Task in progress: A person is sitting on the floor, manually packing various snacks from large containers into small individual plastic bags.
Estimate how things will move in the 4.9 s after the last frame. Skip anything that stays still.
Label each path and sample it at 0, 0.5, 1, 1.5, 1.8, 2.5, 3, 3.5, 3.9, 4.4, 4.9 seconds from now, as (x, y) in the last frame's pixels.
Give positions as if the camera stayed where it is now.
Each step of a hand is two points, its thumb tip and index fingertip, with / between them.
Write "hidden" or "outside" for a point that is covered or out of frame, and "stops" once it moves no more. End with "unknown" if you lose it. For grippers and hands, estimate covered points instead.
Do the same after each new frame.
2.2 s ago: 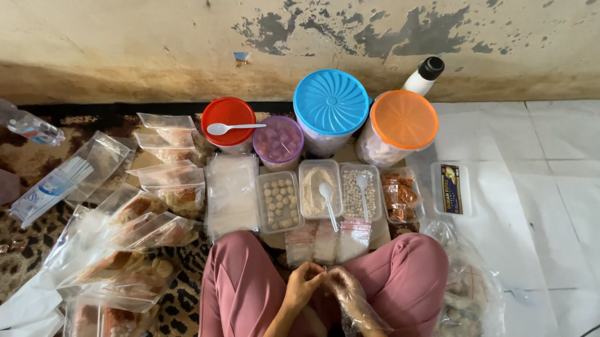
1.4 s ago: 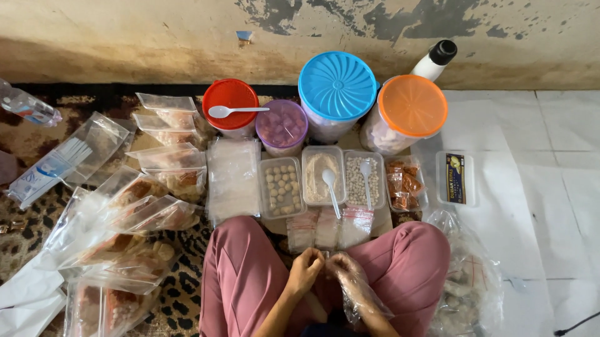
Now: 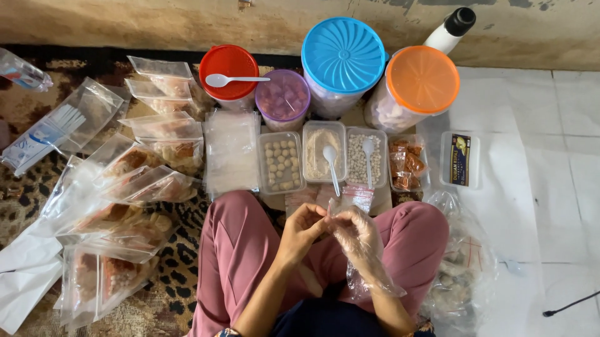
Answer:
small clear zip bag: (331, 210) (332, 207) (331, 208) (328, 219) (328, 212) (326, 213) (327, 216) (323, 237) (324, 236) (323, 228) (329, 224)
left hand: (330, 220)/(326, 213) (329, 217)/(325, 214) (327, 217)/(326, 215) (322, 219)/(323, 219) (325, 222)/(325, 221) (324, 232)/(324, 230) (326, 235)/(328, 232) (325, 234)/(324, 228) (323, 231)/(320, 231) (322, 227)/(321, 227) (337, 245)/(330, 229)
right hand: (325, 222)/(330, 225) (326, 223)/(331, 227) (330, 225)/(334, 227) (331, 227)/(333, 225) (335, 221)/(335, 220) (330, 224)/(328, 220) (342, 220)/(335, 219) (333, 229)/(324, 232) (329, 228)/(331, 228) (326, 232)/(327, 224) (339, 228)/(339, 219)

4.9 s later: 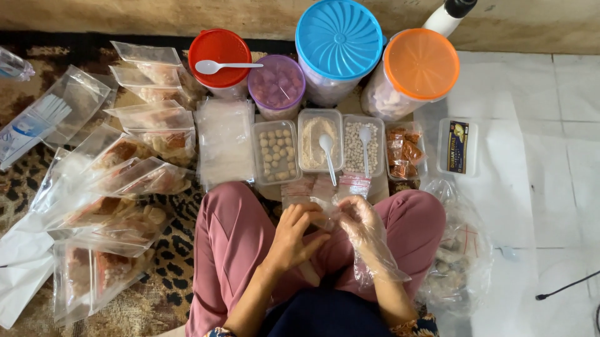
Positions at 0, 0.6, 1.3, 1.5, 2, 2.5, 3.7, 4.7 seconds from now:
small clear zip bag: (324, 213) (321, 225) (321, 219) (323, 220) (322, 224) (316, 216) (281, 179) (279, 176)
white plastic spoon: (329, 156) (329, 156) (329, 156) (329, 156) (329, 156) (329, 156) (326, 143) (326, 148)
left hand: (332, 235)/(325, 219) (333, 241)/(325, 210) (334, 234)/(325, 209) (330, 235)/(325, 208) (329, 239)/(324, 211) (324, 233)/(319, 209) (286, 182)/(283, 171) (285, 180)/(280, 167)
right hand: (335, 218)/(335, 208) (330, 219)/(329, 212) (328, 225)/(326, 207) (329, 224)/(326, 207) (323, 226)/(323, 208) (321, 220)/(322, 204) (315, 160)/(316, 158) (354, 160)/(335, 144)

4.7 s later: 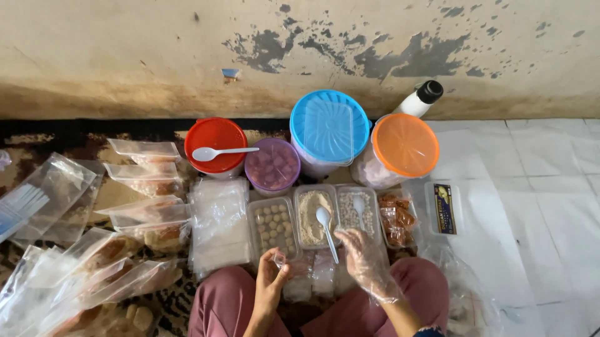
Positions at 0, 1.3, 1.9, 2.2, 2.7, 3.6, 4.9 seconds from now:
small clear zip bag: (279, 261) (290, 258) stops
white plastic spoon: (328, 232) (328, 246) (338, 235) (337, 235) (323, 251) (336, 235) (330, 233)
left hand: (286, 266)/(279, 250) (306, 264)/(288, 246) stops
right hand: (356, 241)/(337, 229) (364, 240)/(347, 240) (356, 238)/(349, 233) (363, 237)/(354, 233) (358, 248)/(343, 244) (362, 238)/(352, 235) (355, 236)/(346, 232)

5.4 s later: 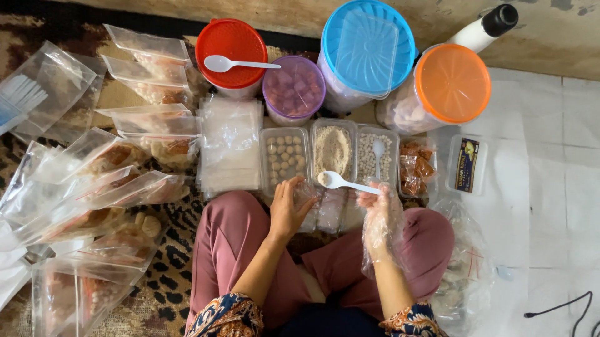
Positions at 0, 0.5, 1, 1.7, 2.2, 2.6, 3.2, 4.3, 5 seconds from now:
small clear zip bag: (304, 192) (303, 191) (303, 191) (303, 195) (303, 193) (303, 191) (303, 193) (334, 187) (344, 191)
white plastic spoon: (348, 184) (355, 177) (355, 178) (321, 196) (345, 178) (356, 180) (344, 179) (353, 164) (353, 164)
left hand: (317, 201)/(301, 180) (316, 201)/(300, 180) (316, 200)/(301, 180) (317, 201)/(301, 180) (317, 200)/(300, 179) (316, 200)/(300, 180) (316, 200)/(298, 182) (337, 184)/(332, 182) (345, 192)/(339, 188)
right hand: (387, 186)/(371, 181) (383, 182)/(371, 178) (388, 186)/(376, 180) (340, 203)/(333, 195) (373, 183)/(363, 177) (394, 188)/(380, 180) (379, 185)/(365, 179) (348, 196)/(359, 167) (352, 195)/(362, 202)

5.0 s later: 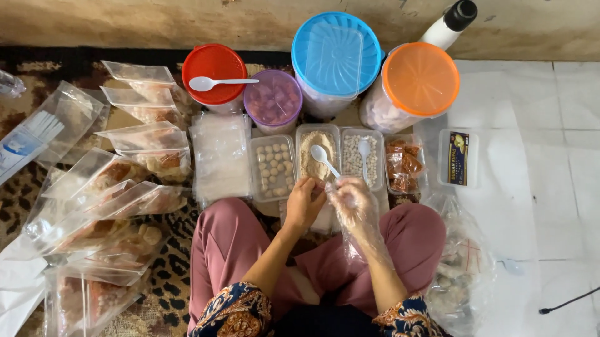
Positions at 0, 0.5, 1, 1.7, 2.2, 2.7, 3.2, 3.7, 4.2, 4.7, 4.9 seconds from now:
small clear zip bag: (323, 190) (319, 196) (305, 204) (287, 217) (286, 217) (292, 201) (301, 192) (284, 207) (296, 199) (294, 197) (292, 196)
white plastic spoon: (327, 162) (327, 162) (327, 162) (331, 163) (331, 152) (349, 174) (328, 187) (332, 179) (354, 179) (322, 193) (334, 174)
left hand: (327, 192)/(321, 189) (324, 199)/(319, 199) (317, 207)/(309, 194) (297, 218)/(291, 203) (296, 222)/(291, 204) (306, 207)/(296, 191) (314, 197)/(303, 178) (296, 211)/(284, 196) (308, 205)/(297, 188) (308, 205)/(296, 187) (306, 200)/(294, 191)
right hand: (326, 193)/(338, 199) (331, 202)/(338, 171) (312, 228)/(310, 221) (351, 176)/(355, 179) (336, 149)/(333, 146) (366, 171)/(356, 168) (333, 188)/(328, 182) (339, 176)/(335, 175) (370, 176)/(359, 172) (333, 195)/(325, 188) (346, 179)/(343, 170)

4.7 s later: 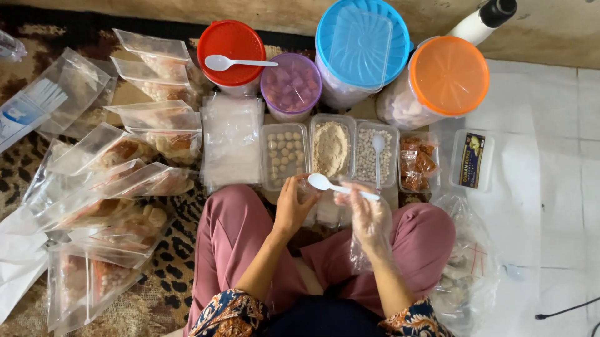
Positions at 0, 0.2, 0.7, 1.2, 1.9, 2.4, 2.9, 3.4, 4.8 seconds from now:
small clear zip bag: (306, 189) (304, 187) (300, 188) (326, 184) (334, 194) (333, 206) (330, 213) stops
white plastic spoon: (339, 188) (350, 168) (348, 160) stops
left hand: (320, 197)/(309, 179) (318, 192)/(305, 183) (307, 181)/(306, 181) (323, 181)/(320, 184) (332, 206)/(329, 198) (337, 220)/(333, 207) (335, 219)/(334, 209) (336, 221)/(332, 220) (327, 216)/(325, 216)
right hand: (351, 191)/(343, 183) (363, 175)/(360, 165) (359, 200)/(364, 195) (335, 187)/(345, 174) (346, 190)/(346, 188) (346, 198)/(345, 199) (341, 209)/(341, 209) (340, 218)/(340, 217) (325, 224)/(330, 214)

